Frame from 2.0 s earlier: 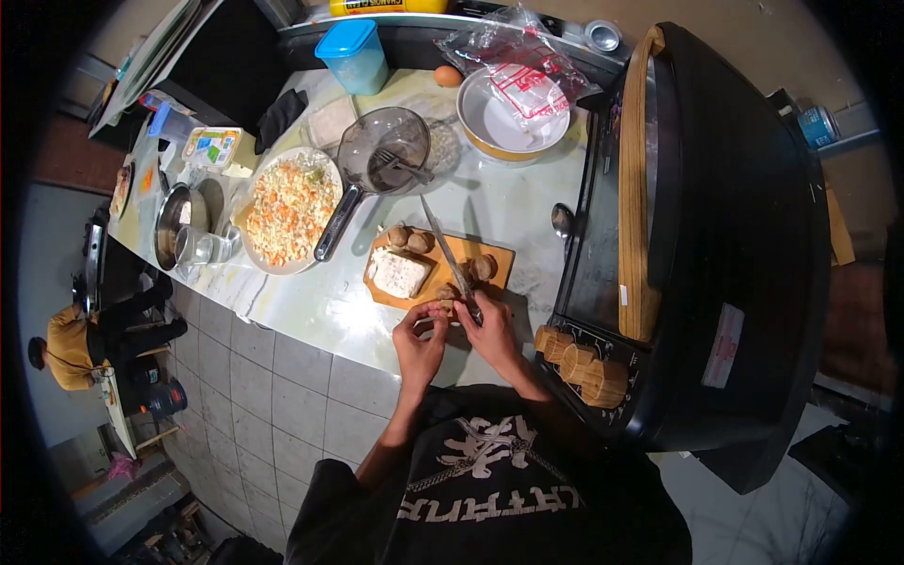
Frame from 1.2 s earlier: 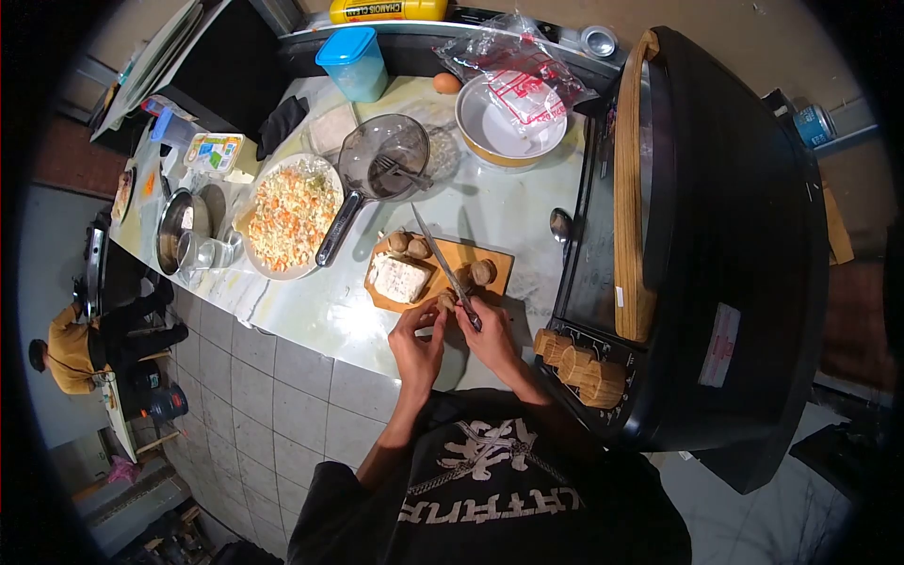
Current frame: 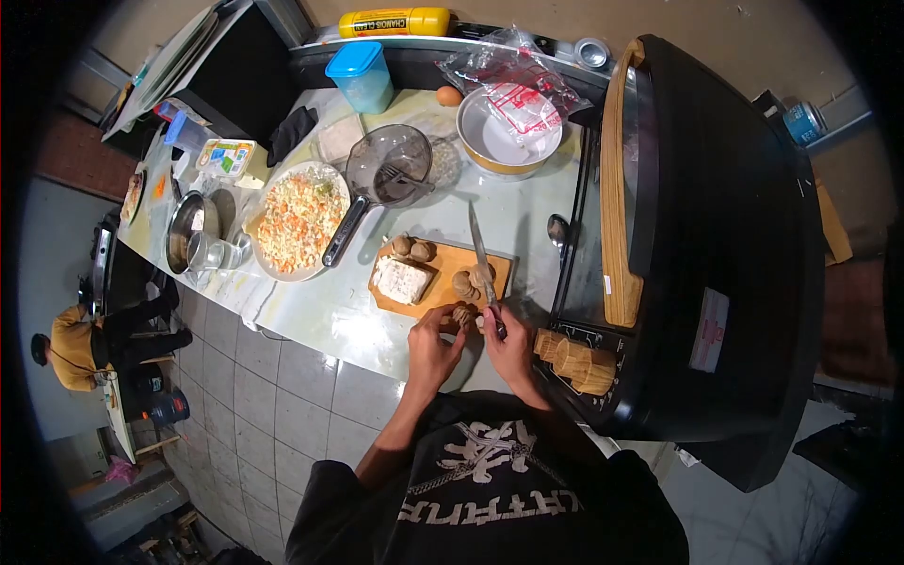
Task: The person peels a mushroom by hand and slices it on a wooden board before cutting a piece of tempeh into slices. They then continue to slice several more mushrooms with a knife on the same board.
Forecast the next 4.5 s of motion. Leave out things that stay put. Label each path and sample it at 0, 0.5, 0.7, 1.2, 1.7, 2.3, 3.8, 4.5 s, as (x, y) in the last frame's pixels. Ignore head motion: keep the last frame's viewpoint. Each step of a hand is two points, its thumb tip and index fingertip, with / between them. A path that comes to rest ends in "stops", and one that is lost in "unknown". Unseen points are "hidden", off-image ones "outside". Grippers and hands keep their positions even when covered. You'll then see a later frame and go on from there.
kitchen knife with dark handle: (487, 278) (507, 275) (510, 273) (505, 273) (507, 269) (509, 272) (494, 287) (459, 294)
white block of tempeh: (403, 281) (403, 281) (403, 281) (403, 281) (403, 281) (403, 281) (397, 294) (363, 315)
left hand: (462, 327)/(452, 308) (483, 314)/(474, 297) (489, 311)/(476, 296) (482, 308)/(467, 300) (482, 309)/(471, 298) (479, 315)/(468, 299) (411, 311)/(377, 273) (385, 336)/(344, 290)
right hand: (487, 313)/(487, 311) (500, 308)/(496, 303) (500, 307)/(497, 303) (494, 307)/(497, 305) (493, 300)/(499, 301) (495, 303)/(499, 301) (486, 329)/(489, 323) (460, 330)/(461, 325)

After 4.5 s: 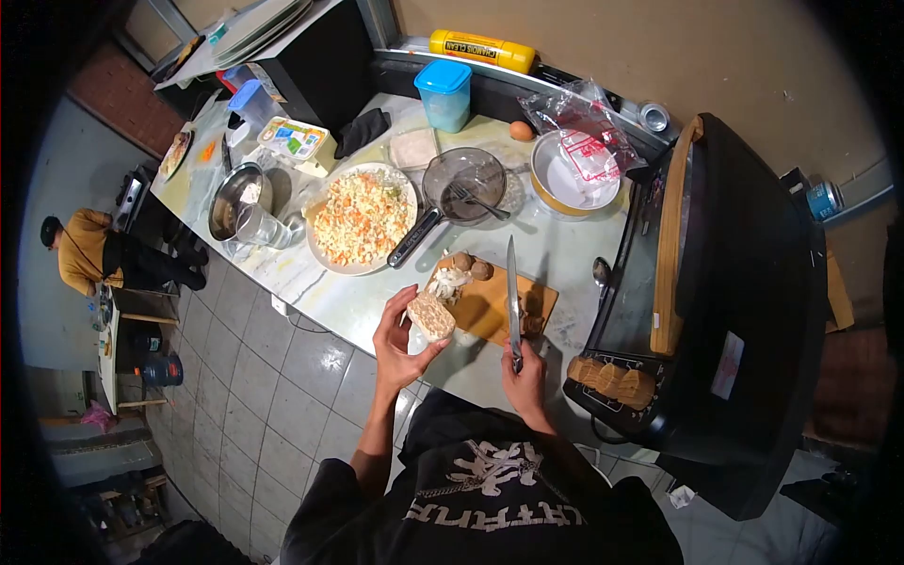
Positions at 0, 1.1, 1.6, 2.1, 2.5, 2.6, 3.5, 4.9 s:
kitchen knife with dark handle: (513, 315) (495, 300) (510, 303) (524, 304) (504, 307) (497, 304) (498, 306) (481, 311)
white block of tempeh: (429, 318) (443, 278) stops
round brown mushroom: (482, 270) (482, 270) (485, 275) (489, 281) (471, 296) (472, 303) (472, 320) (467, 333)
left hand: (448, 341)/(418, 292) (452, 305)/(438, 255) (473, 285)/(478, 261) (477, 279)/(489, 267) (464, 290)/(485, 279) (466, 295)/(484, 283) (468, 321)/(477, 290) (469, 338)/(472, 308)
right hand: (508, 347)/(509, 343) (490, 337)/(490, 330) (500, 338)/(502, 332) (514, 342)/(511, 337) (497, 350)/(490, 352) (494, 347)/(485, 349) (494, 347)/(486, 347) (484, 355)/(485, 357)

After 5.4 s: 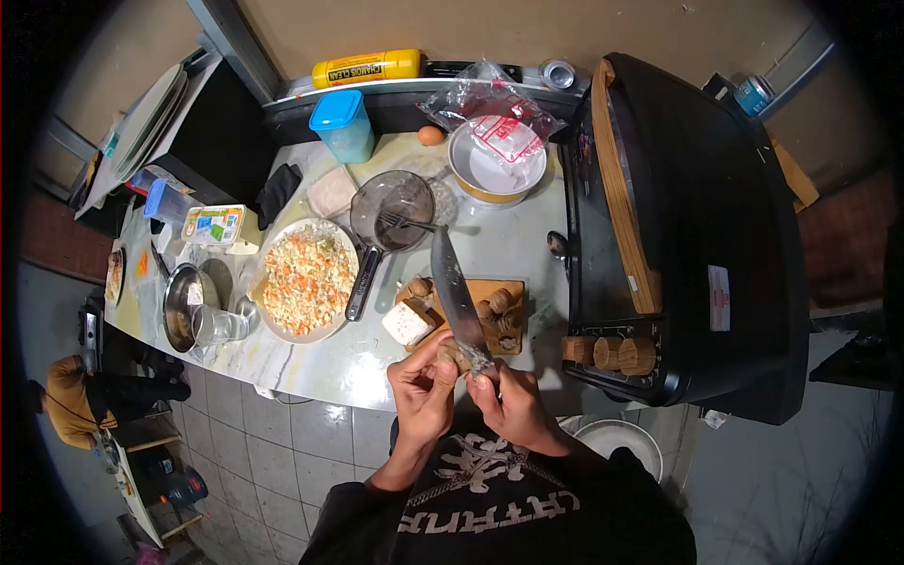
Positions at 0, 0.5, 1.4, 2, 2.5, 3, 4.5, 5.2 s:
kitchen knife with dark handle: (466, 332) (450, 331) (460, 322) (474, 320) (484, 309) (469, 322) (482, 324) (480, 330)
round brown mushroom: (456, 357) (453, 357) (455, 346) (462, 348) (470, 332) (460, 345) (464, 345) (457, 339)
left hand: (446, 364)/(455, 336) (456, 360)/(450, 325) (459, 350)/(459, 320) (462, 345)/(458, 314) (474, 343)/(477, 303) (460, 337)/(467, 313) (454, 340)/(476, 303) (479, 354)/(486, 314)

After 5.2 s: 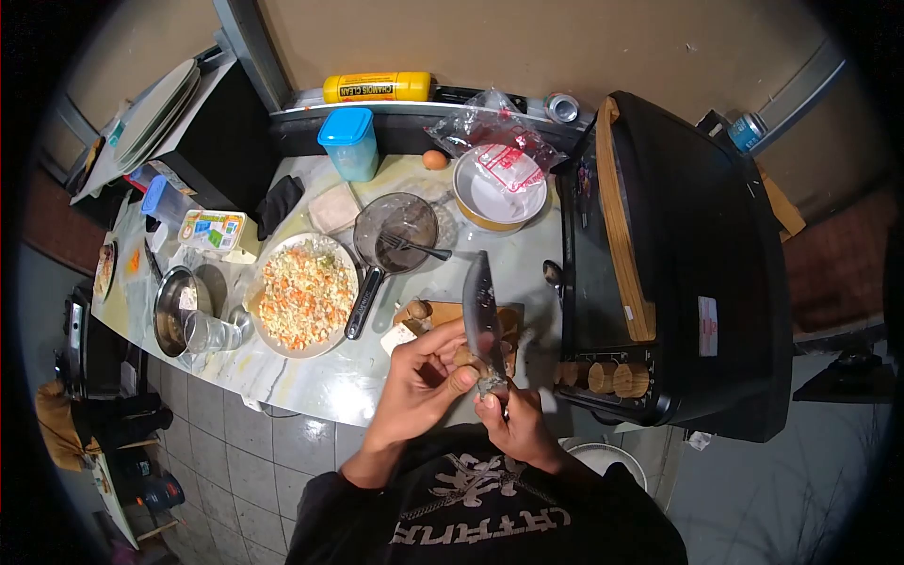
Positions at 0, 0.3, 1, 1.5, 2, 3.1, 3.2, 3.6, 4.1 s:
kitchen knife with dark handle: (486, 353) (494, 356) (484, 359) (471, 365) (467, 348) (469, 348) (469, 347) (470, 349) (490, 349)
round brown mushroom: (469, 362) (474, 367) (468, 369) (460, 376) (454, 355) (455, 359) (455, 357) (454, 356) (447, 358)
left hand: (490, 376)/(497, 338) (470, 369)/(479, 346) (477, 382)/(487, 348) (459, 377)/(465, 356) (460, 363)/(468, 330) (469, 359)/(464, 355) (468, 355)/(462, 351) (476, 357)/(465, 349) (466, 356)/(456, 350)
right hand: (479, 400)/(483, 393) (482, 398)/(483, 389) (478, 406)/(484, 395) (479, 409)/(483, 395) (473, 402)/(479, 394) (487, 374)/(493, 390) (487, 376)/(492, 387) (480, 381)/(488, 383) (495, 379)/(499, 380)

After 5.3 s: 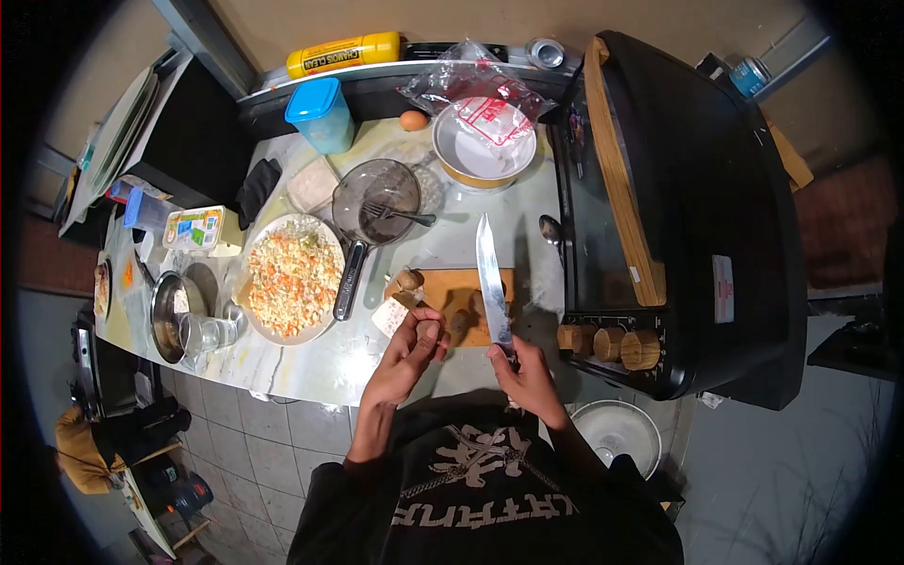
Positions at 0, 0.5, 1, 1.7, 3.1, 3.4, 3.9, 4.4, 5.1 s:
kitchen knife with dark handle: (497, 314) (487, 312) (475, 329) (460, 350) (451, 358) (451, 360) (455, 345) stops
round brown mushroom: (429, 332) (429, 331) (438, 342) (440, 372) (437, 374) (436, 376) (444, 374) (441, 381) (445, 383)
left hand: (433, 325)/(437, 313) (442, 328)/(436, 302) (451, 347)/(448, 313) (432, 379)/(447, 332) (423, 381)/(437, 345) (435, 379)/(440, 351) (427, 387)/(438, 336) (443, 376)/(442, 354) (446, 375)/(447, 353)
right hand: (493, 349)/(495, 352) (479, 357)/(479, 364) (476, 373)/(472, 377) (462, 401)/(468, 396) (460, 395)/(460, 390) (456, 404)/(455, 375) (456, 402)/(458, 383) (458, 398)/(464, 375) (460, 398)/(466, 382)

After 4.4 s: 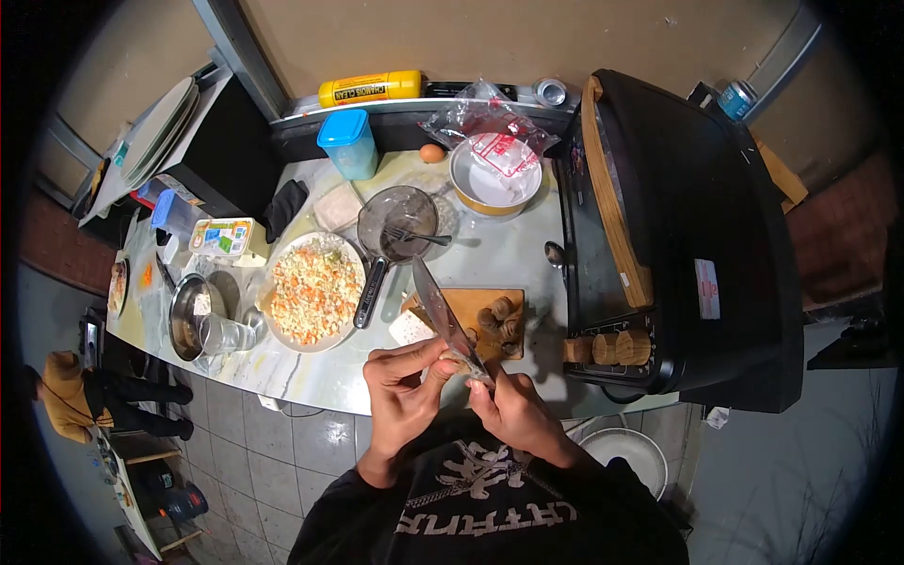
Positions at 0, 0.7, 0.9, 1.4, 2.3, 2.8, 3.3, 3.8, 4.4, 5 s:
left hand: (457, 355)/(457, 340) (460, 356)/(461, 335) (462, 355)/(463, 338) (457, 363)/(459, 336) (463, 362)/(464, 337) (453, 360)/(462, 319) (455, 350)/(457, 322) (445, 355)/(464, 321) (458, 349)/(465, 324) (444, 355)/(440, 327)
right hand: (468, 388)/(475, 369) (470, 387)/(476, 375) (470, 385)/(476, 374) (473, 391)/(475, 375) (475, 392)/(479, 376) (472, 388)/(479, 378) (470, 391)/(484, 385) (471, 390)/(480, 382) stops

